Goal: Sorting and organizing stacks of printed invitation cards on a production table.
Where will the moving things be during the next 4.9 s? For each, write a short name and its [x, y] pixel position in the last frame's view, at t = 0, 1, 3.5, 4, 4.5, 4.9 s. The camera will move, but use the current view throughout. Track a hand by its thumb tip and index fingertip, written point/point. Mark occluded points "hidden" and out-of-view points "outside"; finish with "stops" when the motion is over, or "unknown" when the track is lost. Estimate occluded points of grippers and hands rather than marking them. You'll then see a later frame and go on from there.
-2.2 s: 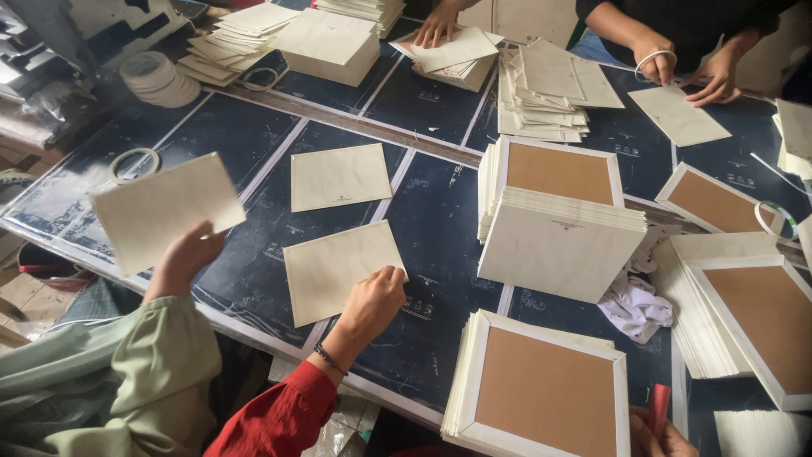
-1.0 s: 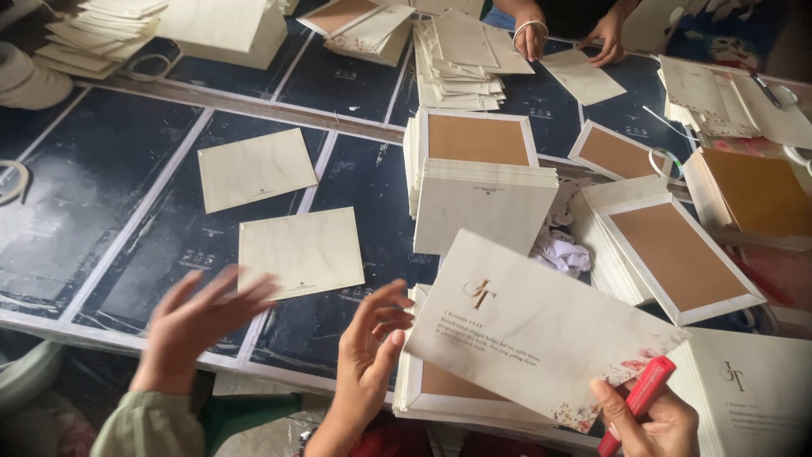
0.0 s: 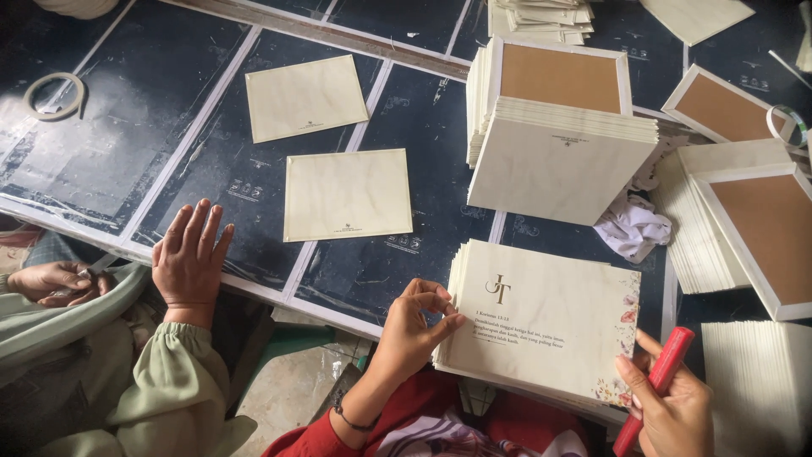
red utility knife: [657, 383] [653, 382] hidden hidden [641, 332] [546, 288]
cream monogrammed invitation card: [543, 321] [541, 316] [537, 312] [538, 309] [557, 279] [552, 270]
left hand: [464, 318]/[456, 320] [459, 318]/[453, 316] [464, 326]/[468, 278] [484, 335]/[473, 294] [487, 261]/[498, 220] [487, 257]/[480, 214]

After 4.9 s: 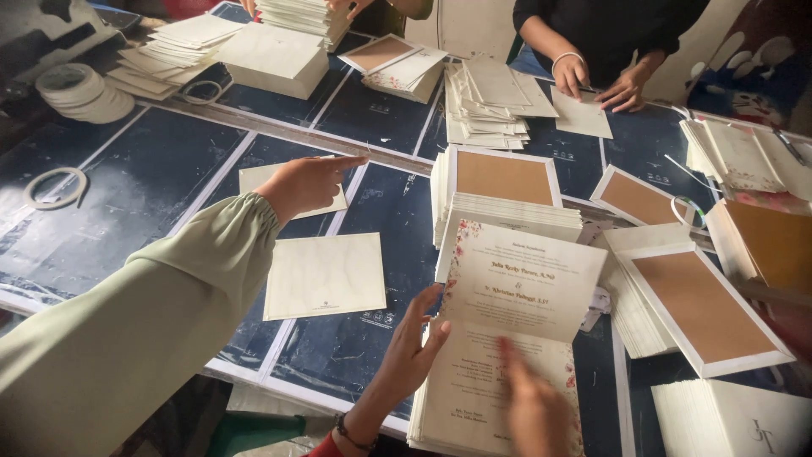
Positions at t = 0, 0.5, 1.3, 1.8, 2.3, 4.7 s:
red utility knife: [507, 355] [527, 348] hidden hidden [604, 384] [630, 432]
cream monogrammed invitation card: [507, 336] [494, 383] [496, 371] [496, 371] [496, 371] hidden
cream monogrammed invitation card: [325, 275] [325, 275] [325, 275] [325, 275] [325, 275] [545, 347]
cream and brown invitation hardcover: [514, 223] [514, 223] [533, 252] [527, 256] [527, 275] [470, 410]
left hand: [448, 325]/[441, 287] [445, 362]/[450, 345] [489, 243]/[505, 223] [484, 240]/[503, 223] [490, 265]/[504, 257] [424, 332]/[438, 316]

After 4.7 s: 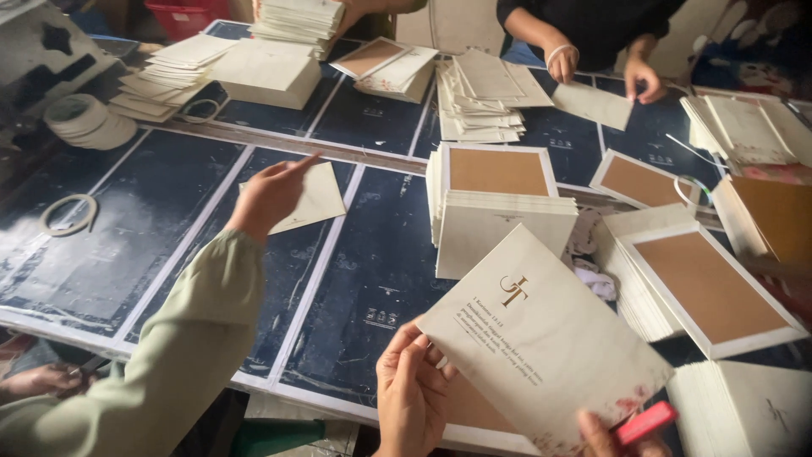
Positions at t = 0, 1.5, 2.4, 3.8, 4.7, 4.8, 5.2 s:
red utility knife: [643, 425] [629, 439] [622, 436] [574, 420] [634, 431] [658, 435] [607, 395]
cream monogrammed invitation card: [543, 345] [518, 388] [506, 388] [487, 390] [508, 383] [509, 383] [515, 360]
left hand: [422, 336]/[435, 320] [444, 401]/[435, 403] [437, 404]/[426, 404] [433, 400]/[406, 409] [445, 413]/[436, 378] [439, 405]/[437, 378] [447, 340]/[470, 323]
right hand: [584, 415]/[603, 416] [595, 418]/[606, 388] [585, 424]/[596, 399] [563, 431]/[566, 396] [630, 440]/[626, 423] [654, 444]/[656, 429] [605, 412]/[614, 385]

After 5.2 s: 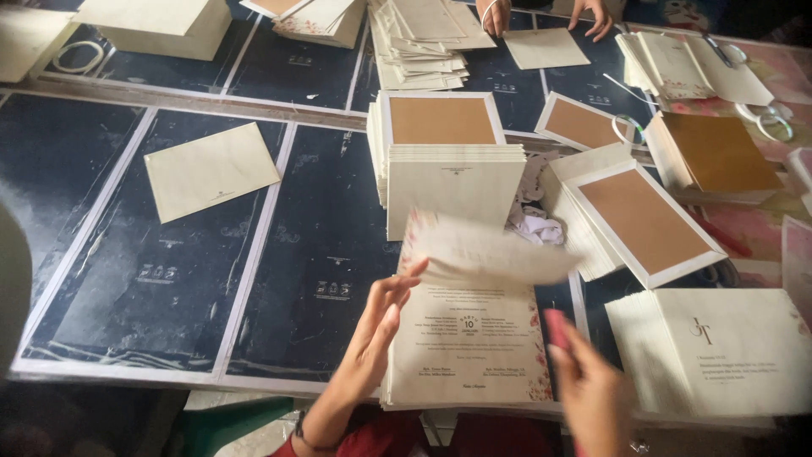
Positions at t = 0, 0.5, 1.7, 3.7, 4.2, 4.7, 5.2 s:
red utility knife: [557, 335] [525, 314] [539, 312] [550, 331] [559, 332] [568, 332] [594, 333]
cream monogrammed invitation card: [469, 315] [466, 295] [460, 339] hidden hidden hidden hidden
cream monogrammed invitation card: [212, 171] [212, 171] [212, 171] [212, 171] [212, 171] [204, 169] [339, 182]
cream and brown invitation hardcover: [453, 193] [453, 193] [451, 197] [467, 330] [461, 336] stops
left hand: [396, 309]/[420, 287] [359, 294]/[377, 268] [418, 239]/[423, 208] [433, 376]/[377, 326] [298, 245]/[303, 239] [261, 182]/[261, 181] [284, 216]/[287, 223]
right hand: [557, 352]/[563, 325] [524, 322]/[532, 293] [535, 306]/[539, 283] [531, 295]/[534, 295] unknown

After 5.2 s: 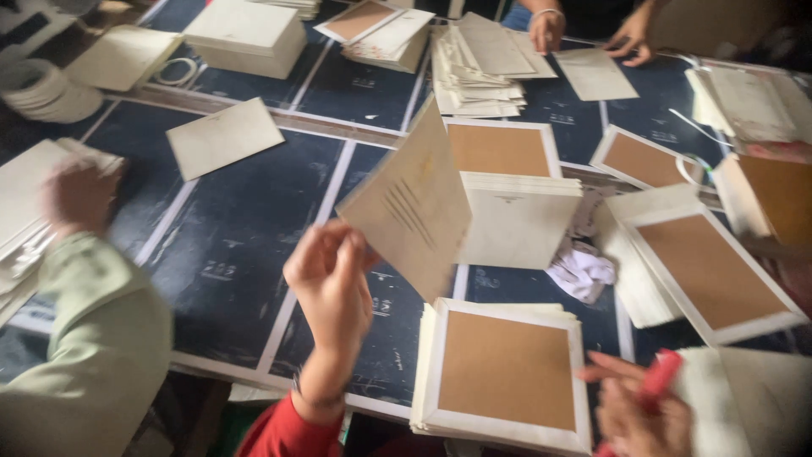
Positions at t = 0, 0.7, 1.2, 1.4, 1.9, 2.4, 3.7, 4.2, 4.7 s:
red utility knife: [655, 383] [653, 438] [627, 433] [627, 433] [623, 430] [615, 422] [596, 400] [660, 437] [493, 332]
cream monogrammed invitation card: [412, 206] [539, 372] [515, 375] [515, 376] [515, 371] [508, 367] [505, 369] [528, 371] [517, 325]
left hand: [357, 232]/[358, 239] [450, 381]/[437, 380] [441, 386]/[432, 386] [442, 385]/[432, 385] [437, 386]/[425, 386] [429, 387]/[420, 388] [441, 410]/[431, 367] [436, 378]/[446, 350] [423, 305]/[439, 284]
right hand: [608, 385]/[592, 357] [618, 423]/[626, 416] [596, 417]/[604, 386] [594, 416]/[602, 385] [590, 414]/[594, 389] [579, 410]/[586, 403] [602, 419]/[589, 397] [653, 428]/[661, 404] [503, 350]/[498, 310]

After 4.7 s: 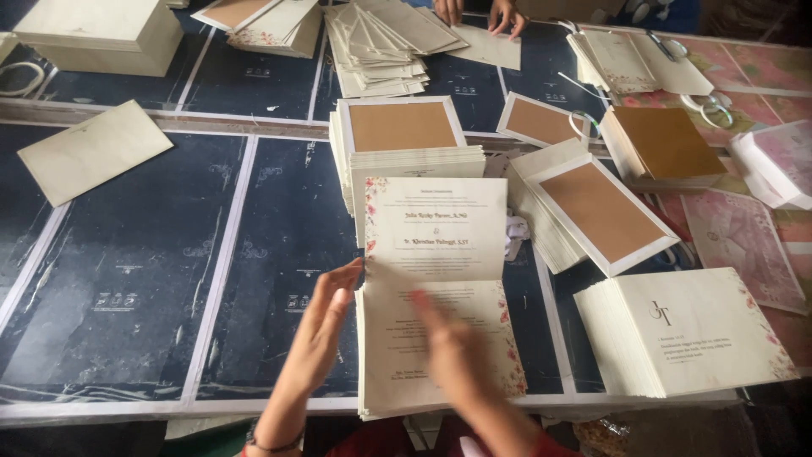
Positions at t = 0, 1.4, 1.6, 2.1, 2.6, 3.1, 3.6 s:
red utility knife: [422, 305] [538, 293] [529, 297] [549, 334] stops
cream monogrammed invitation card: [438, 292] [442, 345] [439, 342] [441, 351] hidden hidden hidden
stack of cream invitations: [438, 349] [437, 349] [440, 345] [444, 351] [452, 321] [450, 322] [442, 339]
left hand: [343, 292]/[360, 267] [385, 328]/[383, 318] [383, 325]/[381, 320] [398, 326]/[380, 311] [403, 359]/[364, 259] [411, 353]/[373, 281] [398, 376]/[378, 312]
right hand: [436, 319]/[424, 282] [535, 297]/[531, 273] [538, 303]/[539, 290] [503, 334]/[497, 318] [513, 373]/[536, 285] [482, 364]/[494, 321] [476, 382]/[480, 336]

